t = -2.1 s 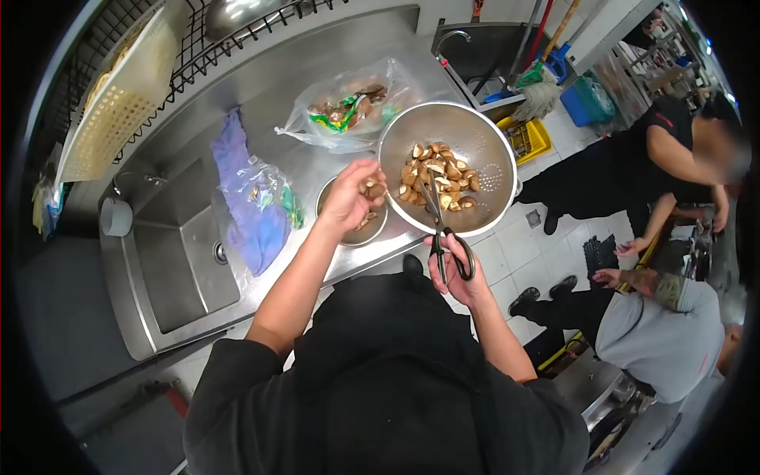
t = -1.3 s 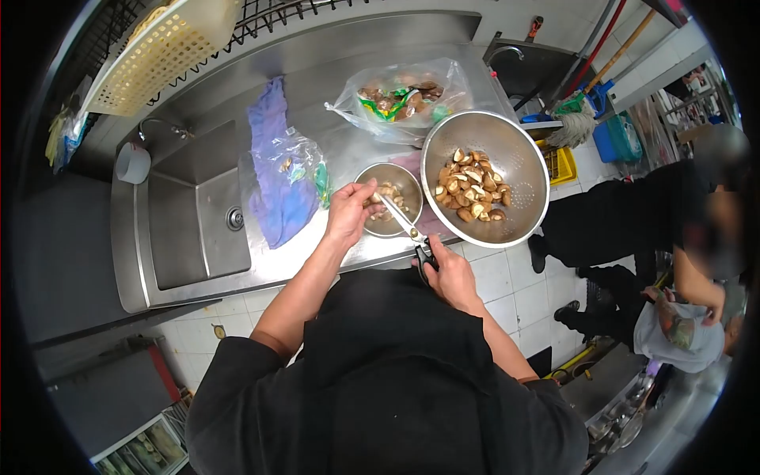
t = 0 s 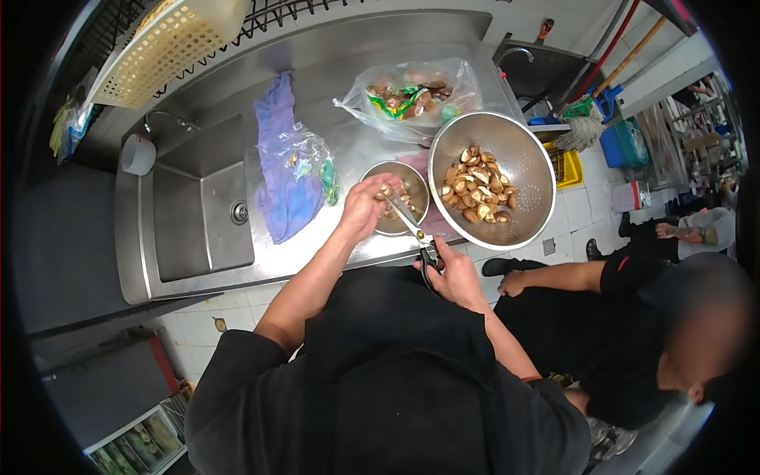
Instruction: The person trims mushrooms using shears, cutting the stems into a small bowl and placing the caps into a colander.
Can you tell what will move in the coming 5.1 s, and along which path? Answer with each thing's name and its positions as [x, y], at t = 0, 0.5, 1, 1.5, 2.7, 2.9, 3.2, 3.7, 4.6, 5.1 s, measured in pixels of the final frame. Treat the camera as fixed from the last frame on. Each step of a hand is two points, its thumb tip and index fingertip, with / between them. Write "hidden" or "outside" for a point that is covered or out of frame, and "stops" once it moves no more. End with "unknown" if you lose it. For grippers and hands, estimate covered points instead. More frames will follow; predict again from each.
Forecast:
black-handled kitchen shears: [422, 239] [418, 236] [419, 243] [425, 240] [431, 250] [430, 245] [424, 244] [441, 233] [423, 236] [435, 256]
empty clear plastic wrapper with green label: [304, 162] [304, 162] [304, 162] [304, 162] [304, 162] [304, 162] [311, 131] [323, 128] stops
tiny brown mushroom: hidden hidden hidden hidden hidden hidden [291, 158] [291, 160] [378, 193] [443, 170]
left hand: [381, 180]/[391, 175] [383, 183]/[393, 182] [393, 187]/[393, 190] [383, 176]/[396, 187] [436, 164]/[422, 135] [320, 133]/[289, 124] [288, 128]/[279, 127] [293, 156]/[287, 156] [376, 186]/[377, 189] [436, 174]/[433, 160]
right hand: [427, 268]/[438, 241] [425, 264]/[431, 240] [423, 271]/[434, 250] [422, 267]/[440, 247] [424, 267]/[432, 261] [424, 270]/[435, 259] [423, 273]/[435, 259] [450, 262]/[461, 234] [434, 267]/[441, 236] [441, 264]/[431, 274]

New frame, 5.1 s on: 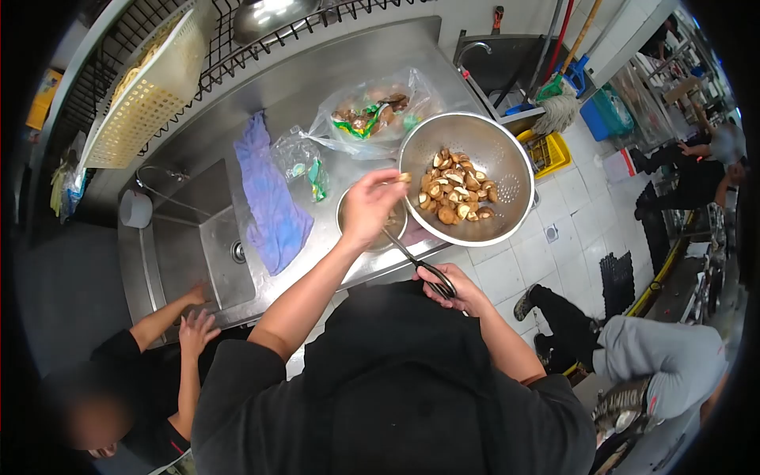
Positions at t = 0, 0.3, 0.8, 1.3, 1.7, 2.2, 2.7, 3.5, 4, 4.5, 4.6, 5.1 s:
black-handled kitchen shears: [417, 262] [421, 262] [424, 268] [364, 256] [300, 261] [298, 245] [302, 249] [296, 199] [276, 200] [270, 197] [292, 186] [314, 190]
small plastic packet of mushrooms: hidden hidden [375, 110] [282, 223] [284, 223] [286, 225] [291, 224] [293, 231] [291, 236] [273, 229] [261, 217] [285, 212]
left hand: [397, 183]/[394, 171] [379, 118]/[382, 113] [380, 119]/[381, 115] [265, 216]/[263, 221] [268, 220]/[269, 217] [270, 212]/[276, 212] [275, 212]/[282, 214] [286, 232]/[283, 215] [281, 227]/[278, 222] [262, 223]/[258, 223] [238, 213]/[235, 216] [261, 201]/[261, 197]
right hand: [422, 269]/[417, 281] [426, 273]/[429, 285] [423, 285]/[424, 277] [365, 278]/[365, 268] [293, 267]/[307, 274] [293, 250]/[308, 263] [299, 256]/[304, 261] [291, 212]/[298, 189] [291, 220]/[293, 198] [286, 218]/[288, 196] [304, 205]/[308, 184] [311, 213]/[328, 199]

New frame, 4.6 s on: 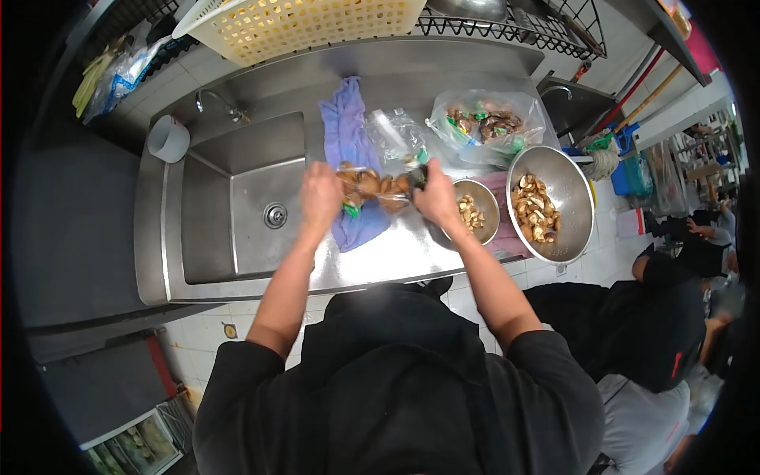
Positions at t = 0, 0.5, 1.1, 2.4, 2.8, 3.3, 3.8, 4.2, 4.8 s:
black-handled kitchen shears: [410, 166] [432, 177] [479, 225] [479, 252] [487, 253] [491, 256] [492, 259] [525, 250] [541, 252]
small plastic packet of mushrooms: [369, 188] [383, 189] [379, 184] [392, 181] stops
pair of brown mushrooms: hidden hidden hidden [388, 179] [391, 191] [457, 207] [463, 222] [527, 203] [509, 207]
left hand: [337, 176]/[332, 178] [357, 170]/[356, 166] [401, 184]/[398, 179] [399, 194]/[385, 174] [401, 188]/[385, 176] [439, 186]/[464, 199] [465, 198]/[462, 220] [524, 188]/[518, 196] [513, 191]/[518, 196]
right hand: [418, 188]/[428, 169] [426, 199]/[442, 190] [478, 246]/[485, 227] [477, 275]/[477, 258] [485, 278]/[483, 256] [496, 281]/[502, 256] [497, 282]/[502, 261] [519, 264]/[518, 247] [534, 271]/[536, 256]

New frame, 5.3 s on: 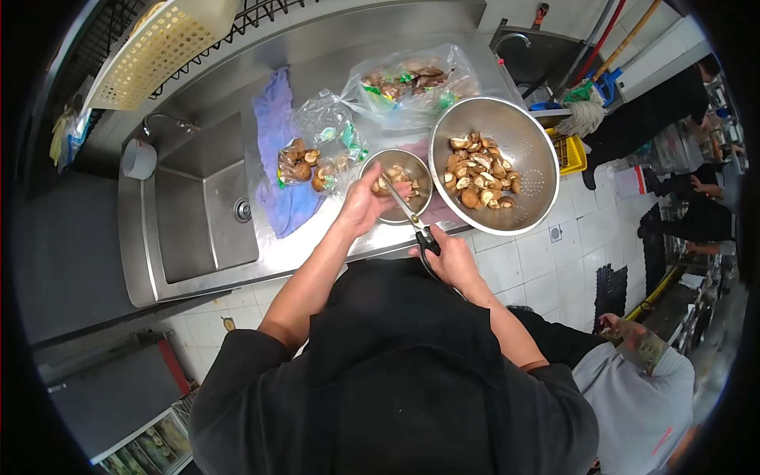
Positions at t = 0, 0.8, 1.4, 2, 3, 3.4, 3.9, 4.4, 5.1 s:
black-handled kitchen shears: [417, 223] [477, 230] [480, 210] [410, 216] [485, 222] [470, 224] [422, 223] [400, 223] [451, 234]
pair of brown mushrooms: [382, 185] [483, 165] hidden hidden hidden hidden hidden hidden hidden
brown shiitake mushroom: hidden hidden [340, 160] [361, 178] [472, 169] hidden hidden hidden hidden
brown shiitake mushroom: hidden hidden hidden [322, 178] [322, 178] [313, 179] [302, 180] [351, 173] [439, 181]
left hand: [375, 162]/[397, 174] [479, 159]/[473, 153] [338, 172]/[339, 150] [362, 189]/[370, 162] [474, 182]/[467, 150] [329, 187]/[322, 168] [312, 183]/[306, 171] [339, 169]/[341, 157] [435, 181]/[426, 153]
right hand: [419, 251]/[431, 231] [464, 244]/[467, 229] [476, 220]/[464, 222] [421, 247]/[432, 215] [476, 233]/[471, 227] [464, 236]/[460, 232] [412, 248]/[418, 233] [406, 252]/[420, 217] [441, 252]/[443, 235]

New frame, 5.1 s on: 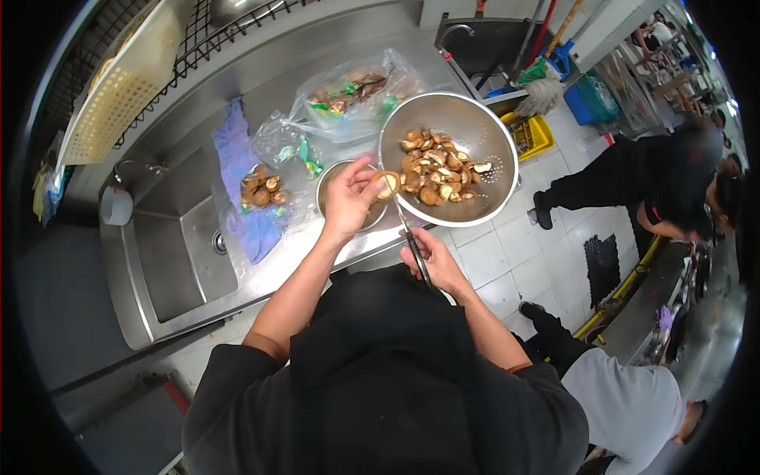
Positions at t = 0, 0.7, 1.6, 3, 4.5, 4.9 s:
black-handled kitchen shears: [408, 234] [447, 208] [349, 208] [440, 205] [299, 232] [325, 234]
brown shiitake mushroom: hidden hidden [286, 185] [426, 156] hidden hidden
left hand: [383, 185]/[372, 159] [297, 166]/[294, 152] [278, 177]/[286, 171] [427, 154]/[414, 134] [278, 205]/[269, 192] [269, 201]/[266, 180]
right hand: [400, 254]/[403, 236] [439, 218]/[434, 223] [369, 236]/[367, 194] [431, 228]/[431, 215] [301, 225]/[310, 253] [326, 257]/[339, 232]

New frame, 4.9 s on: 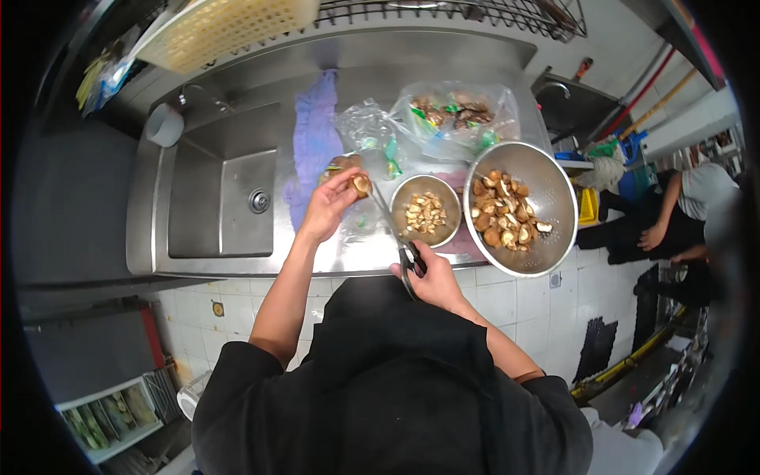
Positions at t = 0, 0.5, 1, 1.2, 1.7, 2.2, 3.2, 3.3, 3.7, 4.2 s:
black-handled kitchen shears: [399, 241] [455, 265] [497, 259] [508, 261] [515, 247] [435, 245] [451, 262] [458, 266] [491, 256] [522, 259]
brown shiitake mushroom: [360, 185] [417, 206] [501, 209] [511, 209] hidden hidden hidden hidden hidden hidden
brown shiitake mushroom: hidden [365, 181] [365, 181] [365, 181] [366, 182] [368, 183] [416, 215] [418, 209] [502, 213] hidden
left hand: [354, 189]/[355, 166] [418, 209]/[419, 191] [496, 198]/[497, 195] [509, 195]/[507, 193] [362, 181]/[355, 172] [368, 192]/[364, 176] [413, 201]/[415, 208] [413, 196]/[416, 200] [493, 203]/[492, 202] [366, 157]/[355, 151]
right hand: [395, 264]/[411, 244] [444, 285]/[449, 272] [485, 277]/[488, 260] [497, 276]/[491, 272] [512, 254]/[495, 256] [427, 270]/[437, 251] [446, 290]/[457, 275] [448, 288]/[457, 271] [479, 274]/[482, 258] [517, 271]/[505, 267]

